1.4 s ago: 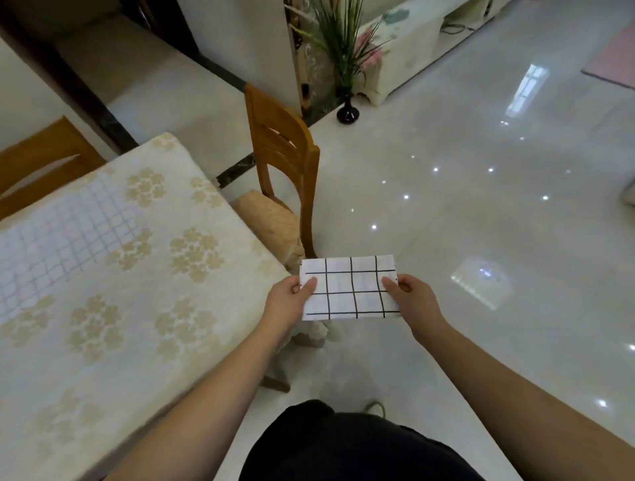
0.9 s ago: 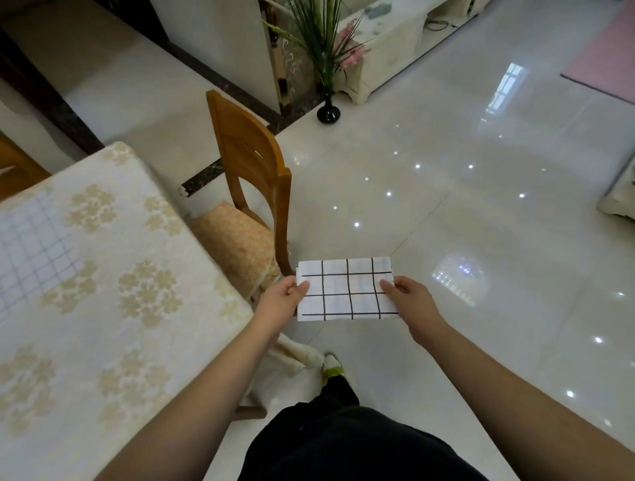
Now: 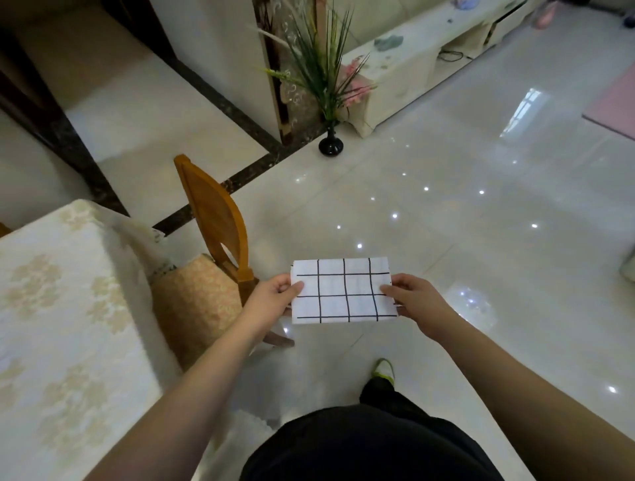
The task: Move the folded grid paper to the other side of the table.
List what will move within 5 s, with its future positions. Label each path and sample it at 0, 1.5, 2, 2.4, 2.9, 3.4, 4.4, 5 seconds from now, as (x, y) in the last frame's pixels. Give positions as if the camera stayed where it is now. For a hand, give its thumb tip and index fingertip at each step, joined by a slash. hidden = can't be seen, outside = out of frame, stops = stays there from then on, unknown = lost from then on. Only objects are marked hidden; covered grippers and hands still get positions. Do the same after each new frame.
white grid paper: (342, 291) (288, 142) (249, 121) (216, 108) (161, 124) (124, 135) (93, 166) (73, 214)
left hand: (300, 283)/(307, 284) (253, 142)/(256, 147) (219, 125)/(222, 130) (190, 117)/(195, 124) (139, 141)/(145, 144) (109, 154)/(114, 156) (90, 183)/(97, 183) (68, 235)/(78, 234)
right hand: (383, 288)/(381, 288) (315, 133)/(314, 135) (269, 110)/(269, 112) (229, 93)/(227, 96) (170, 106)/(168, 107) (128, 116)/(128, 119) (84, 153)/(85, 154) (65, 198)/(68, 202)

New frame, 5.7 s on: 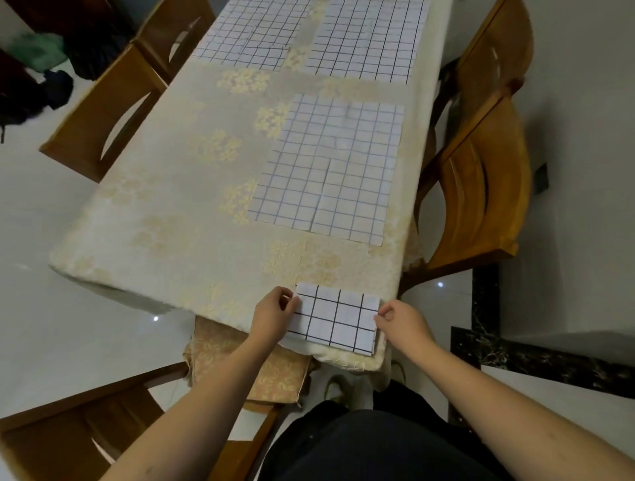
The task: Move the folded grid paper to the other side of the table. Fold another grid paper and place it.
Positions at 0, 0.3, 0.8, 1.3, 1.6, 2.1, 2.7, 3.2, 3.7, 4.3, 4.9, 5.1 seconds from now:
left hand: (296, 296)/(292, 298) (310, 305)/(312, 290) (327, 326)/(323, 295) (314, 324)/(300, 286) (312, 321)/(302, 284) (309, 313)/(302, 283) (297, 298)/(294, 278) (298, 275)/(291, 264) (283, 249)/(280, 241) (259, 213)/(251, 218) (263, 207)/(259, 205) (264, 192)/(252, 181)
right hand: (375, 314)/(379, 318) (352, 313)/(349, 302) (343, 337)/(355, 308) (352, 333)/(367, 299) (355, 332)/(366, 297) (355, 328)/(364, 296) (364, 303)/(368, 278) (382, 264)/(378, 251) (373, 250)/(372, 235) (373, 228)/(390, 226) (364, 226)/(374, 230) (359, 223)/(371, 227)

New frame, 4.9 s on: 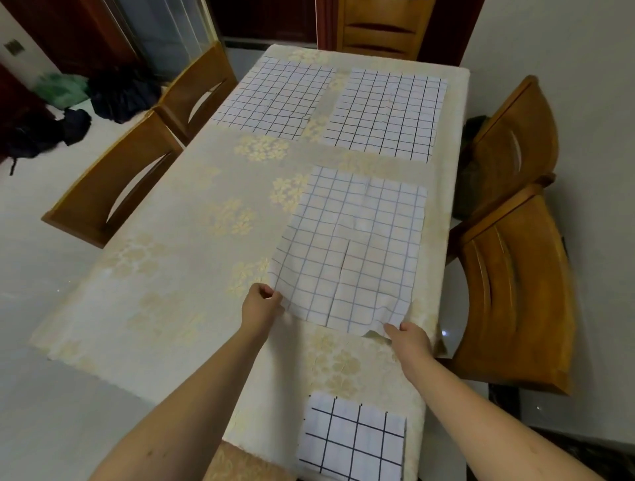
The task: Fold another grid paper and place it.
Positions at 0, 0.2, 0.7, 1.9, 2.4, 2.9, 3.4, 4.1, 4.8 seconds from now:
white grid paper: (350, 245) (350, 246) (367, 252) (384, 265) (381, 268) (385, 272) (385, 279) (383, 285) (370, 296)
left hand: (276, 296)/(273, 295) (280, 283)/(266, 269) (356, 298)/(356, 301) (390, 346)/(389, 328) (326, 325)/(325, 337) (338, 329)/(339, 337) (332, 335)/(335, 356) (338, 334)/(339, 347) (318, 337)/(304, 347)
right hand: (388, 325)/(400, 335) (383, 323)/(398, 334) (379, 337)/(376, 323) (404, 342)/(407, 341) (405, 354)/(405, 351) (404, 356)/(405, 353) (401, 364)/(400, 360) (405, 370)/(401, 367) (383, 351)/(380, 356)

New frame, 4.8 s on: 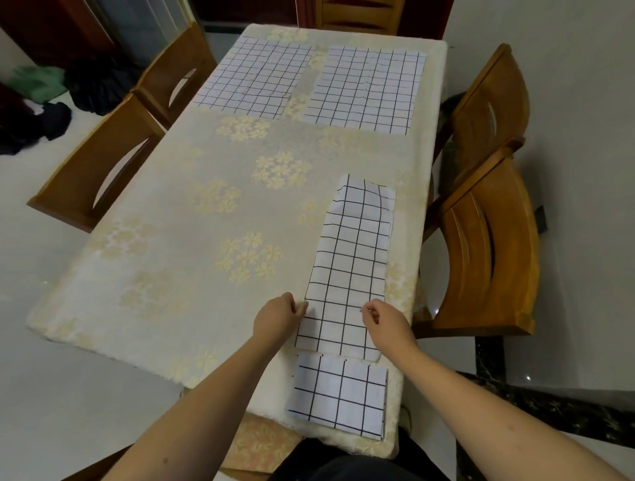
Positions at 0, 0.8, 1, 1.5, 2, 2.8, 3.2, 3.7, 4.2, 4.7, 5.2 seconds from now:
left hand: (303, 302)/(291, 312) (334, 267)/(337, 247) (335, 266)/(338, 245) (333, 267)/(338, 243) (333, 267)/(338, 242) (333, 266)/(339, 242) (333, 266)/(339, 243) (333, 264)/(340, 241) (310, 250)/(310, 247) (327, 254)/(322, 254) (323, 251)/(326, 255)
right hand: (363, 309)/(361, 315) (349, 268)/(350, 253) (337, 251)/(340, 234) (328, 227)/(333, 209) (340, 201)/(345, 188) (331, 202)/(336, 184) (326, 219)/(327, 202) (372, 244)/(382, 226) (388, 273)/(397, 264) (382, 263)/(388, 263) (388, 255)/(392, 258)

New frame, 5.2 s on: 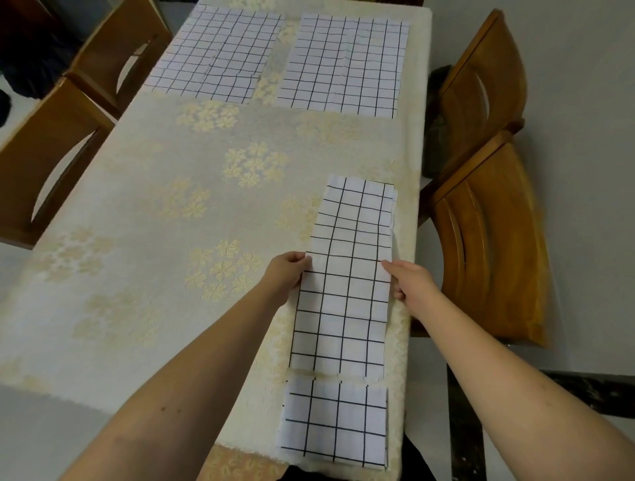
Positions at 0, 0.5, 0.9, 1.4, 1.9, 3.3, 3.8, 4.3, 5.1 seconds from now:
white grid paper: (347, 266) (347, 262) (344, 230) (341, 207) (342, 271) (342, 290) (336, 285) stops
left hand: (309, 259)/(312, 264) (307, 234)/(309, 240) (300, 180)/(304, 189) (284, 203)/(295, 213) (295, 304)/(297, 315) (295, 319)/(293, 323) (298, 289)/(291, 293) (302, 301)/(301, 283) (310, 304)/(304, 274)
right hand: (382, 261)/(386, 262) (389, 244)/(393, 241) (398, 195)/(395, 194) (393, 216)/(391, 215) (379, 319)/(379, 322) (376, 296)/(385, 277) (368, 293)/(374, 273) (347, 295)/(344, 271) (334, 297)/(343, 273)

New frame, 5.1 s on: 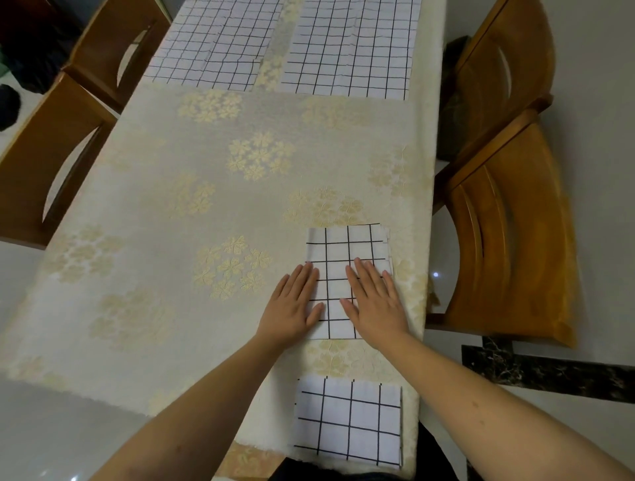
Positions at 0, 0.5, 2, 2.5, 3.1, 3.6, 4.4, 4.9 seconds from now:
white grid paper: (344, 281) (344, 281) (344, 281) (349, 283) (349, 305) (340, 313) (335, 302) (334, 300)
left hand: (320, 302)/(313, 270) (326, 267)/(323, 240) (333, 321)/(325, 288) (323, 340)/(323, 328) (301, 339)/(311, 330) (299, 316)/(296, 311) (297, 288)/(292, 292) (295, 288)/(283, 271)
right hand: (345, 294)/(354, 268) (345, 301)/(354, 271) (369, 344)/(371, 310) (387, 340)/(380, 333) (375, 365)/(372, 350) (383, 342)/(388, 345) (373, 297)/(377, 295) (375, 286)/(380, 273)

